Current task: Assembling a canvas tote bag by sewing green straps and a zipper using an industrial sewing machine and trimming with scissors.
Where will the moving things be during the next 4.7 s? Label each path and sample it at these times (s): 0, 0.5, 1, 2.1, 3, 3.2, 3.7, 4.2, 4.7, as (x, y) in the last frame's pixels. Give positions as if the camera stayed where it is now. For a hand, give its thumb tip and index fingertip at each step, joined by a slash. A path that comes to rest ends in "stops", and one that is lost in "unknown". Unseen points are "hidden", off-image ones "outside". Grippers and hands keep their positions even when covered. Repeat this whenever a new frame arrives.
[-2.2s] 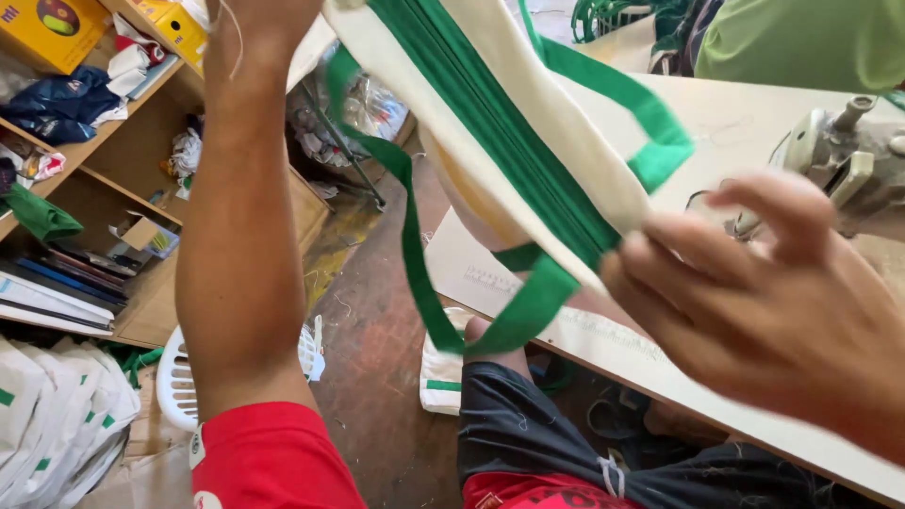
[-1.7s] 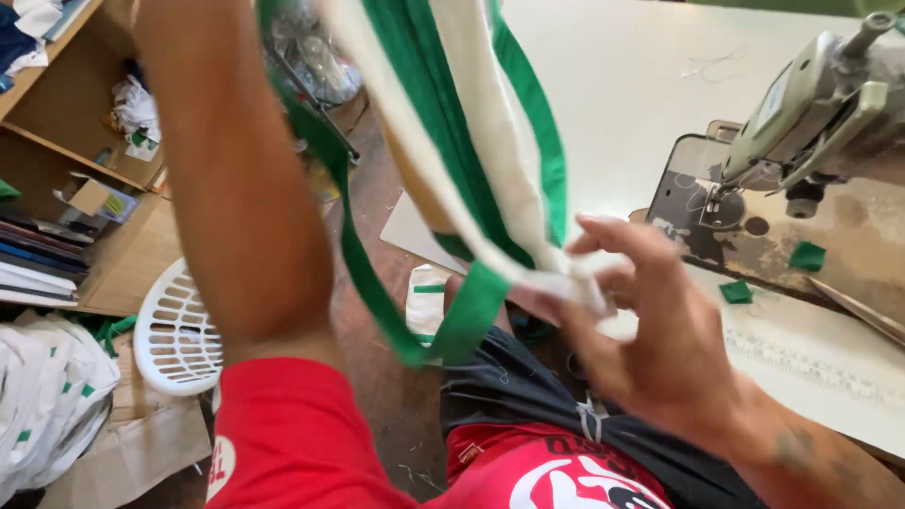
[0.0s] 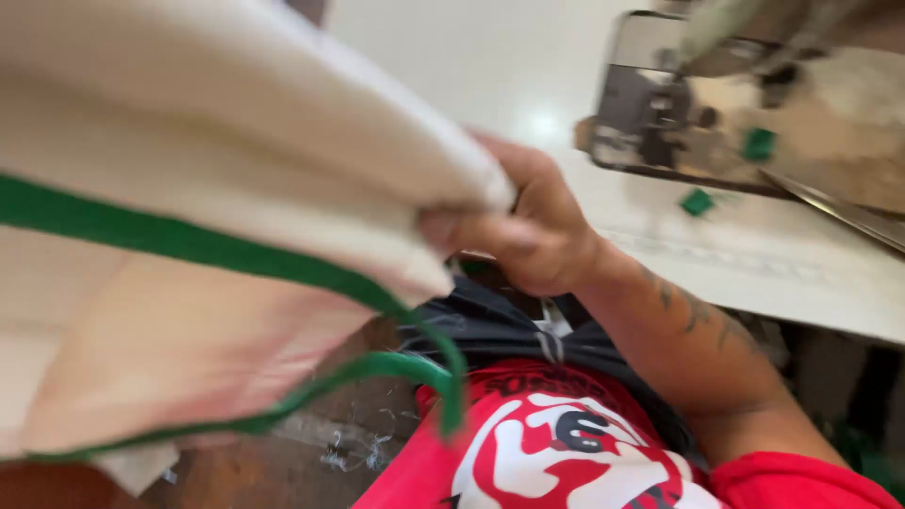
canvas tote bag with green straps: (212, 226) (360, 165) (382, 194) (306, 268) (438, 247) (438, 247) (438, 247) hidden hidden
large metal scissors: (846, 212) (846, 212) (846, 212) (846, 212) (846, 212) (846, 212) (846, 212) outside (884, 282)
white sewing thread: hidden hidden hidden hidden hidden hidden hidden (664, 119) (668, 162)
right hand: (443, 219)/(443, 176) (559, 192)/(562, 156) (544, 194)/(535, 172) (524, 178)/(532, 181) (712, 108)/(726, 99) (670, 168)/(652, 179) (716, 119)/(693, 121) (828, 210)/(877, 172) (828, 296)/(846, 305)

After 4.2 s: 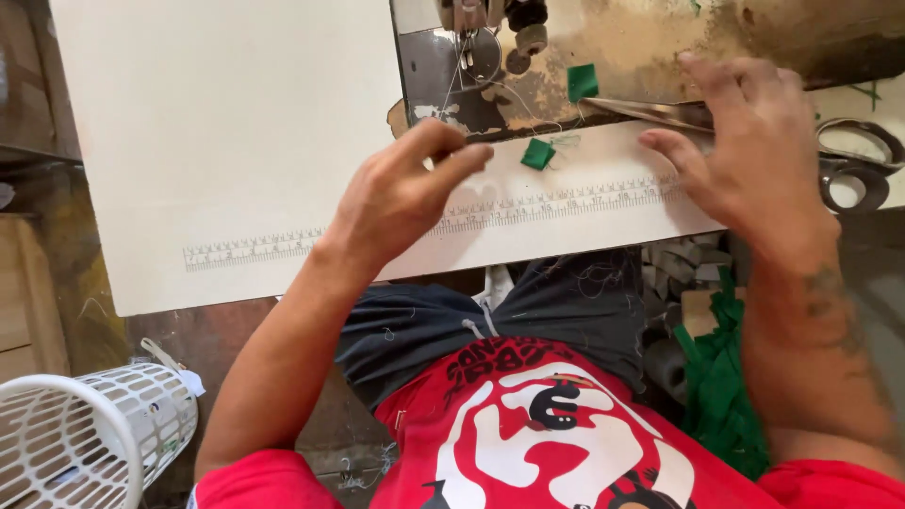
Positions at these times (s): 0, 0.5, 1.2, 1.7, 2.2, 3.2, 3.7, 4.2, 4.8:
large metal scissors: (714, 127) (694, 198) (605, 198) (620, 171) (771, 82) stops
white sewing thread: (450, 92) (466, 138) (471, 148) (466, 91) (463, 46) (482, 64) (490, 54) (487, 53) (479, 49)
left hand: (469, 155)/(481, 140) (510, 232)/(475, 219) (532, 227)/(516, 217) (452, 136)/(453, 144) (452, 46)/(455, 50) (455, 53)/(457, 53) (449, 41)/(445, 54) (446, 37)/(445, 50) (465, 51)/(453, 36)
right hand: (648, 125)/(681, 71) (677, 207)/(698, 208) (552, 220)/(555, 209) (599, 192)/(589, 136) (652, 52)/(650, 18) (496, 62)/(502, 63) (506, 48)/(520, 47) (494, 39)/(507, 23) (582, 27)/(580, 10)

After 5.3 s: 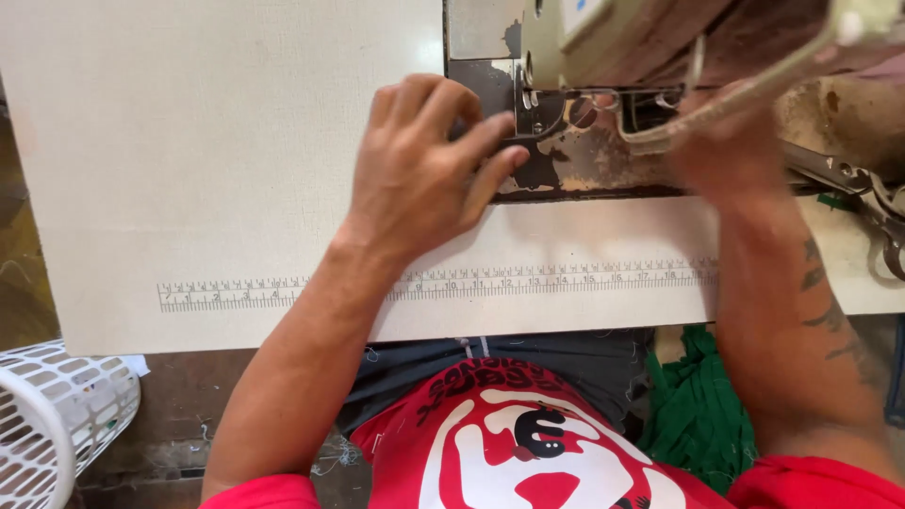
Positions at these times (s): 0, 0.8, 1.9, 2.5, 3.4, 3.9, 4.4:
green zipper strip: hidden outside (715, 309) (591, 376) (496, 299) (482, 241) (481, 263)
left hand: (527, 156)/(505, 122) (485, 232)/(484, 220) (772, 312)/(754, 248) (602, 327)/(601, 322) (525, 257)/(487, 196) (518, 216)/(524, 195) (527, 215)/(513, 154)
right hand: (701, 114)/(686, 132) outside (608, 410)/(639, 379) (636, 298)/(640, 278) (550, 240)/(565, 216) (549, 144)/(537, 150) (596, 136)/(533, 152)

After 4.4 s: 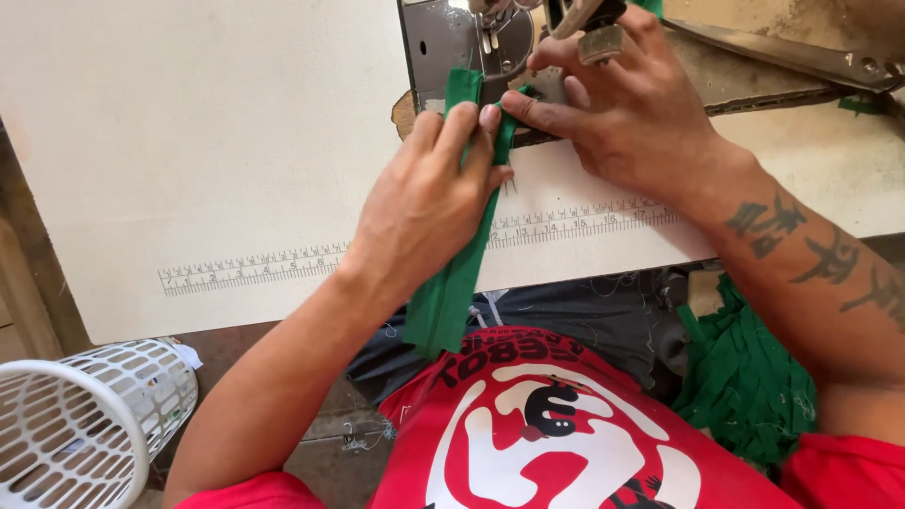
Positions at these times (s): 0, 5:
green zipper strip: (467, 226) (473, 252)
left hand: (510, 170)/(485, 106) (498, 250)/(457, 184)

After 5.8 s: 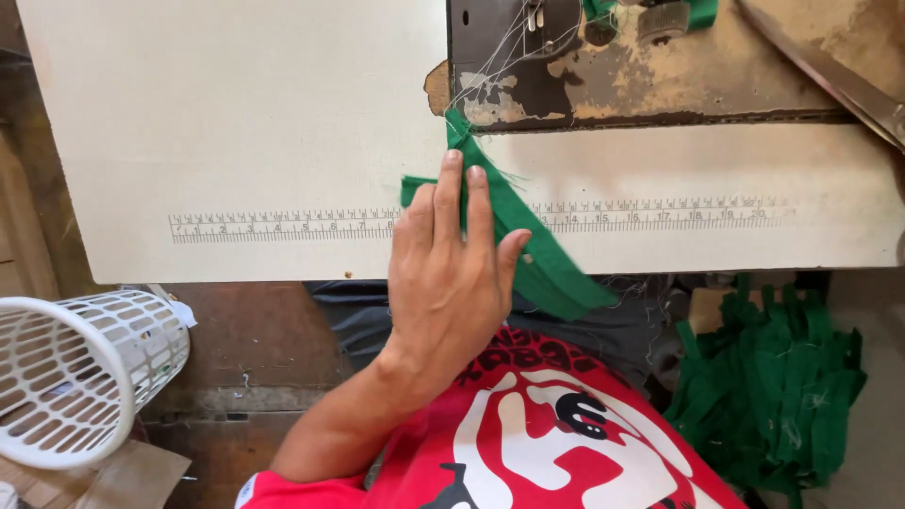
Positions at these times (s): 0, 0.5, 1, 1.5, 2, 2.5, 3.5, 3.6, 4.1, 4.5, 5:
large metal scissors: (855, 92) (628, 290) (518, 200) (780, 192) (724, 196) (489, 287) (777, 83) stops
green zipper strip: (512, 226) (510, 222) (505, 222) (278, 167) (193, 186) (213, 197) (389, 45) (392, 47) (394, 42) (472, 45) (467, 69)
small green fabric scrap: (600, 9) (600, 9) (600, 9) (600, 9) (600, 9) (600, 9) outside (524, 13) hidden hidden hidden
left hand: (527, 227)/(475, 169) (541, 233)/(480, 188) (541, 234)/(481, 190) (307, 137)/(333, 81) (306, 162)/(308, 139) (327, 184)/(323, 157) (416, 141)/(412, 106) (414, 138)/(410, 108) (424, 144)/(416, 109) (473, 104)/(466, 71) (469, 158)/(479, 131)

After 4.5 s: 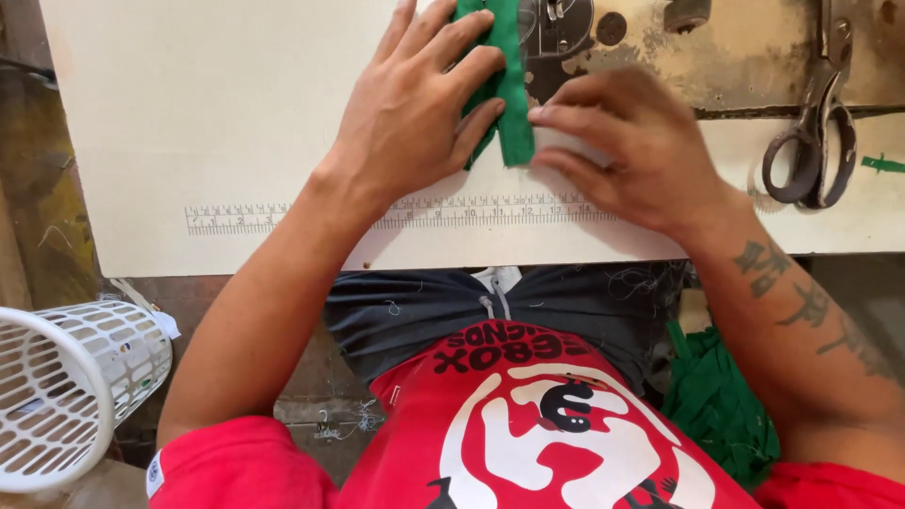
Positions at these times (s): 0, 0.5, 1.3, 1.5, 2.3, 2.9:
green zipper strip: (502, 42) (497, 65) stops
left hand: (498, 99)/(494, 68) (496, 150)/(506, 124) (513, 150)/(500, 143) (515, 139)/(495, 146) (509, 137)/(497, 141) (523, 128)/(528, 58)
right hand: (531, 158)/(538, 115) (512, 170)/(526, 147) (537, 147)/(547, 158) (546, 150)/(544, 148) (532, 186)/(527, 148) (527, 196)/(529, 151)

